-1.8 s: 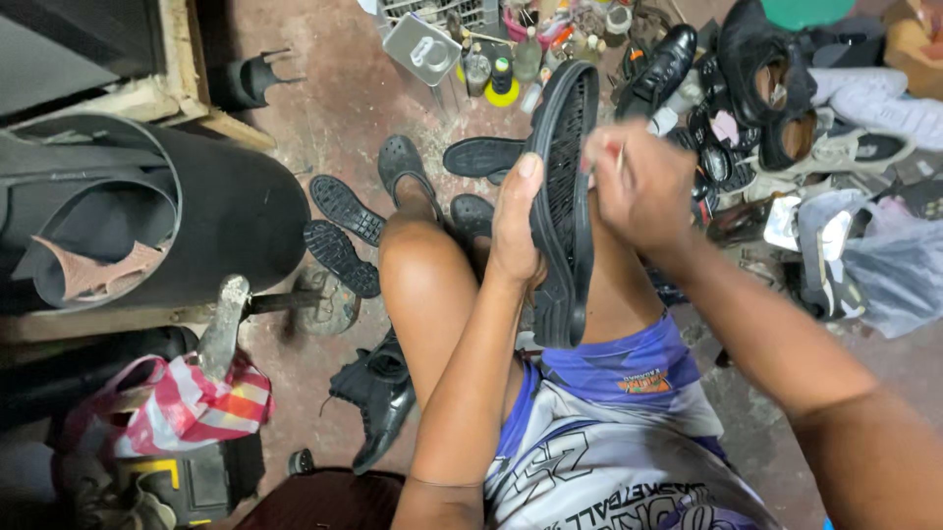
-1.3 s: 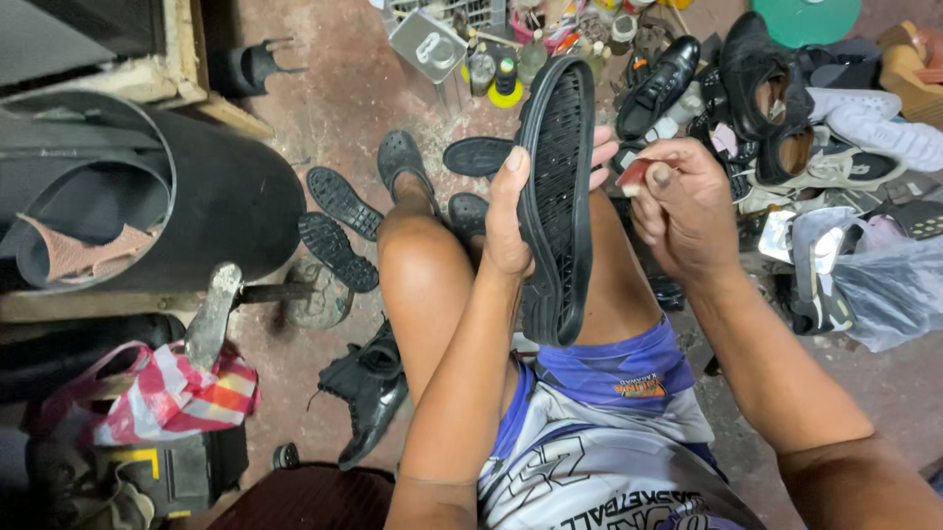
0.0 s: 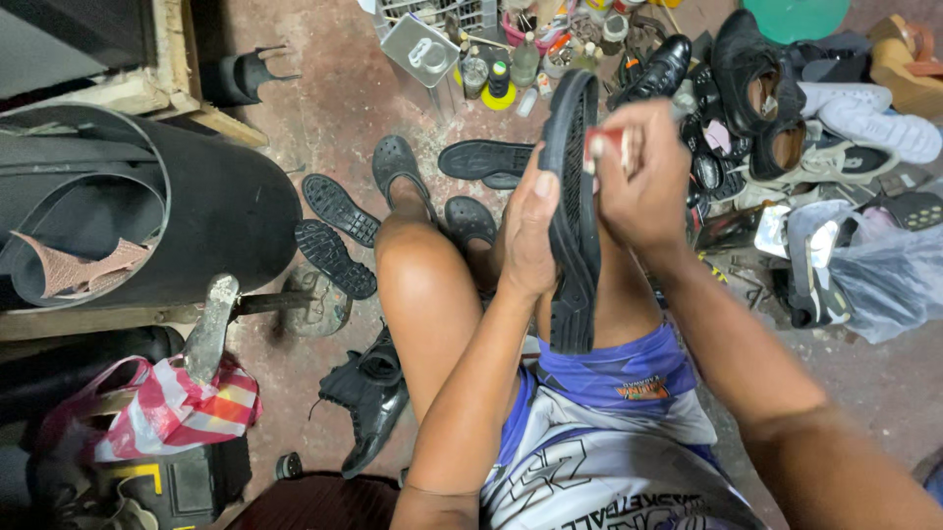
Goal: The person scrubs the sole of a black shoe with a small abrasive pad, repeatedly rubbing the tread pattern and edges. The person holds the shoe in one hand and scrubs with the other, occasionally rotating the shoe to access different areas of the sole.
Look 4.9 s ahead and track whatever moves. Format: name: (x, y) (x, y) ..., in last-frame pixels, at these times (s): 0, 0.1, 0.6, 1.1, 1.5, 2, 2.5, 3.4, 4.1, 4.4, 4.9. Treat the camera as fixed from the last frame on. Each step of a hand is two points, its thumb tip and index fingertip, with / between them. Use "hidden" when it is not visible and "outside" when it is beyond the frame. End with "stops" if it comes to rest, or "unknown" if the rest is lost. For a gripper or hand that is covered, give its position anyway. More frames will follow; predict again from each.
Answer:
black rubber shoe sole: (572, 211) (571, 208) (569, 210) (534, 126) (552, 138) (598, 141) (582, 131) (594, 145) (599, 144) (600, 144) (581, 148)
small red abrasive pad: (607, 144) (606, 131) (603, 188) (644, 118) (607, 206) (631, 131) (627, 79) (628, 158) (632, 192) (623, 237) (619, 235)
left hand: (538, 175)/(567, 131) (542, 168)/(571, 132) (542, 180)/(573, 133) (472, 106)/(534, 47) (557, 145)/(567, 120) (587, 147)/(568, 85) (559, 140)/(576, 108) (575, 138)/(602, 125) (595, 108)/(574, 78) (585, 112)/(570, 82) (594, 143)/(580, 123)
right hand: (597, 145)/(605, 133) (602, 143)/(610, 128) (594, 166)/(602, 148) (639, 122)/(657, 98) (596, 199)/(609, 178) (620, 120)/(635, 106) (614, 75)/(625, 60) (611, 164)/(625, 148) (611, 188)/(622, 179) (605, 213)/(614, 201) (600, 237)/(610, 220)

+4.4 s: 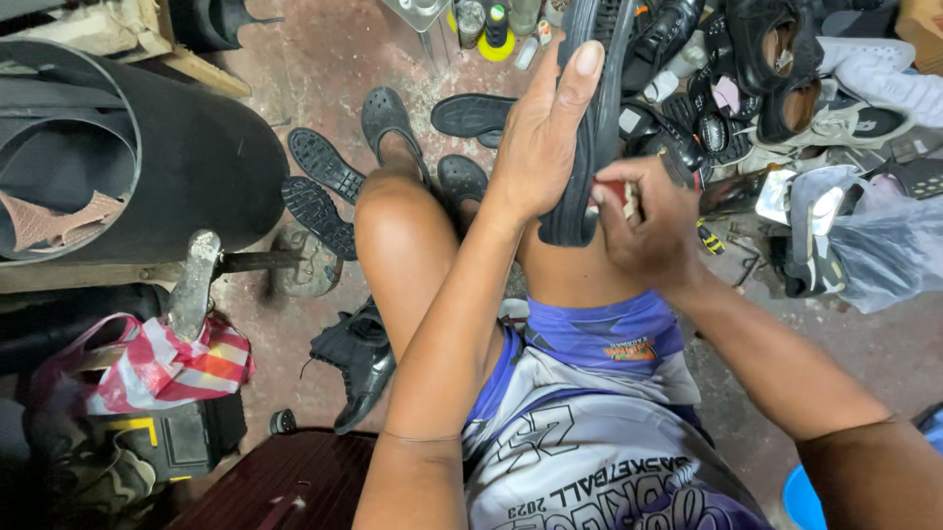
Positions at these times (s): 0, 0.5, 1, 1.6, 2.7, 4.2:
black rubber shoe sole: (597, 96) (576, 99) (577, 47) (567, 39) (613, 34) (600, 64)
small red abrasive pad: (616, 197) (613, 196) (624, 149) (629, 163) (648, 132) (665, 154)
left hand: (580, 56)/(568, 25) (588, 91)/(577, 72) (592, 51)/(606, 52) (573, 53)/(601, 67) (631, 30)/(617, 36) (649, 119)/(627, 110)
right hand: (599, 171)/(609, 159) (593, 197)/(604, 180) (609, 133)/(614, 126) (628, 158)/(631, 143) (628, 122)/(646, 120) (646, 127)/(662, 123)

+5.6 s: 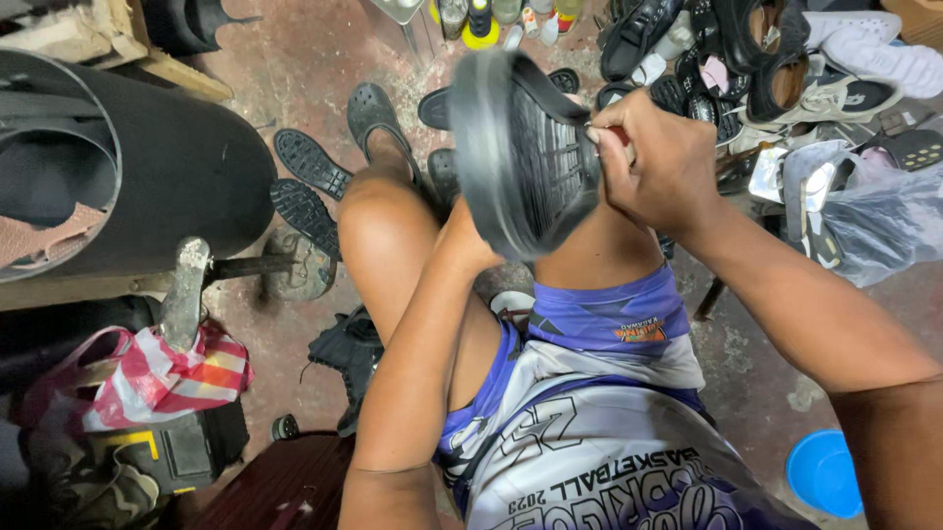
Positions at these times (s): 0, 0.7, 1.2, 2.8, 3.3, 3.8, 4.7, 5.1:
black rubber shoe sole: (525, 155) (436, 104) (452, 195) (356, 240) (399, 182) (420, 199) (469, 271) (591, 246)
small red abrasive pad: (619, 147) (621, 118) (612, 142) hidden hidden hidden (612, 208) (663, 196)
left hand: (528, 229)/(525, 190) (569, 213)/(548, 164) (581, 195)/(578, 139) (518, 174)/(456, 115) (559, 152)/(513, 84) (569, 158)/(521, 93) (533, 178)/(508, 141) (621, 199)/(622, 155)
right hand: (601, 138)/(611, 132) (600, 111)/(613, 102) (596, 138)/(601, 128) (532, 330)/(511, 304) unknown

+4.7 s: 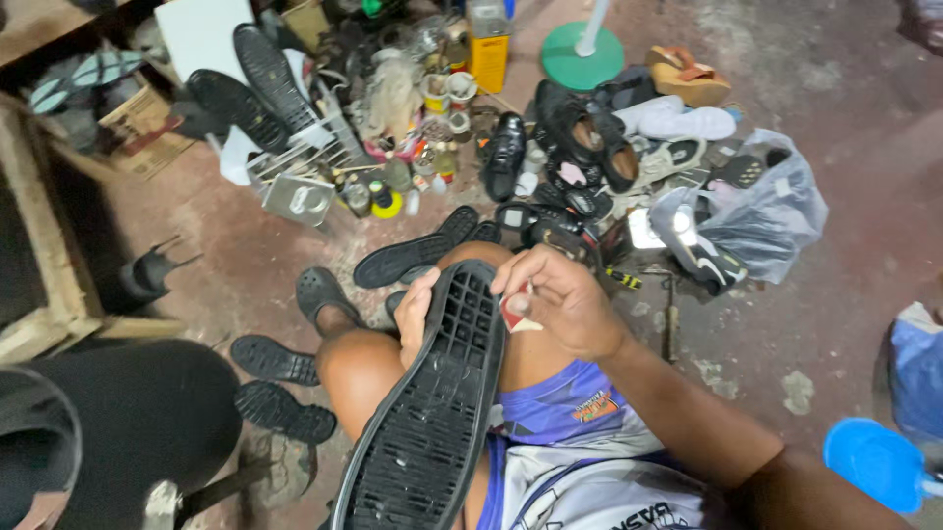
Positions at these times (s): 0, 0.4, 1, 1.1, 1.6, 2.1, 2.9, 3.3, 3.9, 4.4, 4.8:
black rubber shoe sole: (427, 405) (519, 344) (565, 368) (544, 377) (486, 396) (501, 387) (481, 329) (477, 329) (481, 329) stops
small red abrasive pad: (517, 309) (553, 285) (614, 321) (605, 335) (538, 386) (608, 305) (485, 273) (484, 279) (467, 245) (448, 221) (479, 253)
left hand: (453, 306)/(421, 286) (528, 296)/(509, 266) (543, 339)/(540, 310) (507, 338)/(502, 305) (439, 306)/(474, 270) (395, 299)/(460, 285) (399, 246)/(410, 226) (391, 245)/(410, 227) (400, 237)/(411, 227) (405, 229)/(414, 220) (413, 239)/(414, 222)
right hand: (516, 304)/(516, 294) (545, 274)/(545, 269) (597, 319)/(598, 311) (592, 335)/(593, 323) (527, 396)/(526, 384) (608, 288)/(605, 276) (465, 271)/(468, 258) (467, 272)/(473, 268) (456, 246)/(456, 240) (436, 225)/(439, 216) (463, 250)/(466, 243)

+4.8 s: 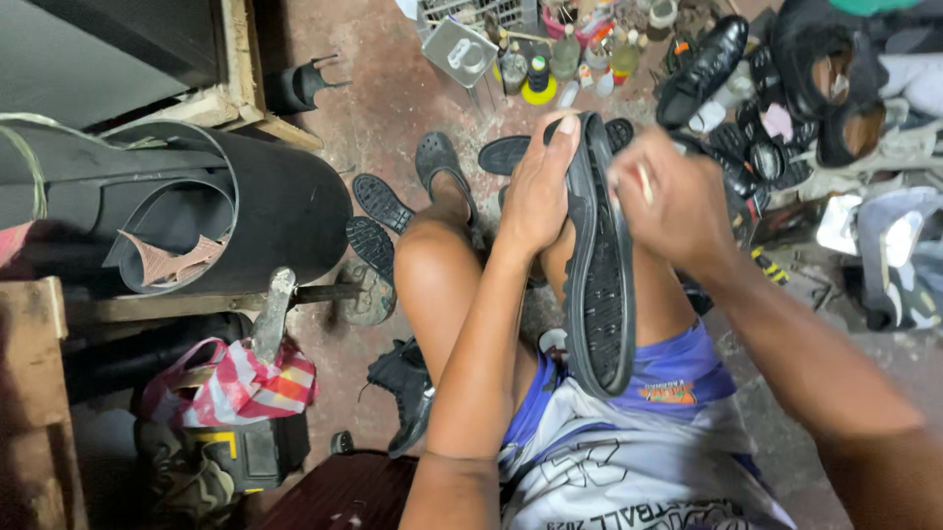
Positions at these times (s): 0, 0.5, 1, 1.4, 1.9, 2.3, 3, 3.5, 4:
black rubber shoe sole: (598, 255) (594, 259) (586, 233) (596, 231) (600, 230) (604, 233) (590, 194) (592, 186) (594, 183)
small red abrasive pad: (632, 181) (624, 147) (681, 119) (642, 121) (635, 164) (635, 162) (666, 135) (631, 169) (649, 62)
left hand: (566, 139)/(574, 119) (573, 138)/(586, 126) (551, 108)/(569, 87) (586, 102)/(583, 69) (570, 110)/(570, 79) (572, 115)/(566, 80) (574, 96)/(597, 93) (595, 117)/(579, 66) (585, 86)/(563, 63)
right hand: (616, 171)/(623, 164) (616, 149)/(626, 143) (655, 109)/(670, 99) (623, 130)/(633, 122) (614, 142)/(623, 135) (614, 148)/(625, 139) (650, 116)/(664, 104) (614, 148)/(622, 147) (628, 61)/(638, 58)

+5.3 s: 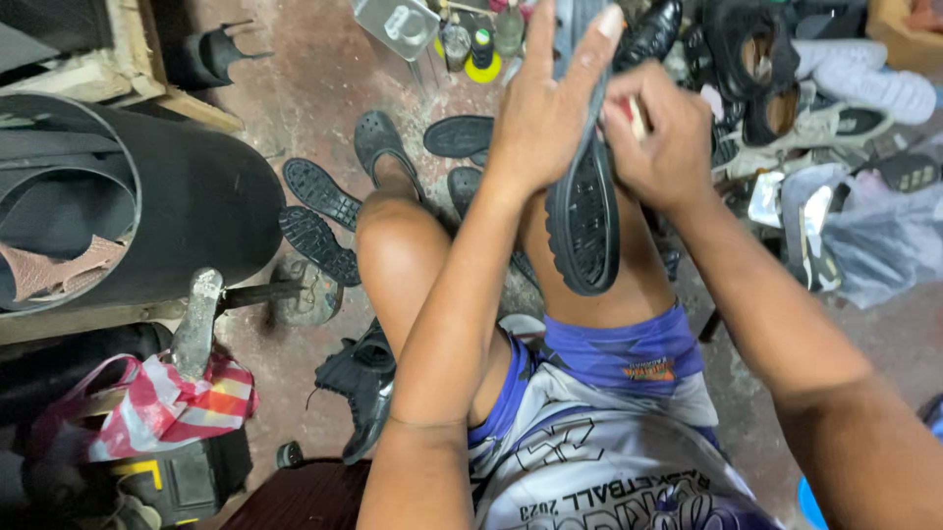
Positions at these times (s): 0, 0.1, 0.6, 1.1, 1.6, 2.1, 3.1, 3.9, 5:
black rubber shoe sole: (586, 144) (579, 136) (587, 144) (580, 135) (593, 129) (586, 129) (583, 134) (585, 105) (577, 102)
small red abrasive pad: (625, 118) (627, 176) (641, 212) (624, 170) (636, 112) (627, 128) (632, 214) (618, 150) (623, 170)
left hand: (599, 51)/outside (595, 37)/outside (617, 31)/outside (569, 70)/(578, 55) (603, 66)/(566, 26) (590, 70)/(581, 40) (593, 76)/(572, 28) (579, 82)/(554, 37) (555, 90)/(556, 43)
right hand: (602, 121)/(607, 120) (607, 167)/(612, 163) (617, 192)/(624, 193) (627, 141)/(638, 141) (619, 112)/(627, 108) (604, 120)/(614, 115) (620, 199)/(627, 200) (603, 129)/(616, 128) (600, 151)/(611, 151)

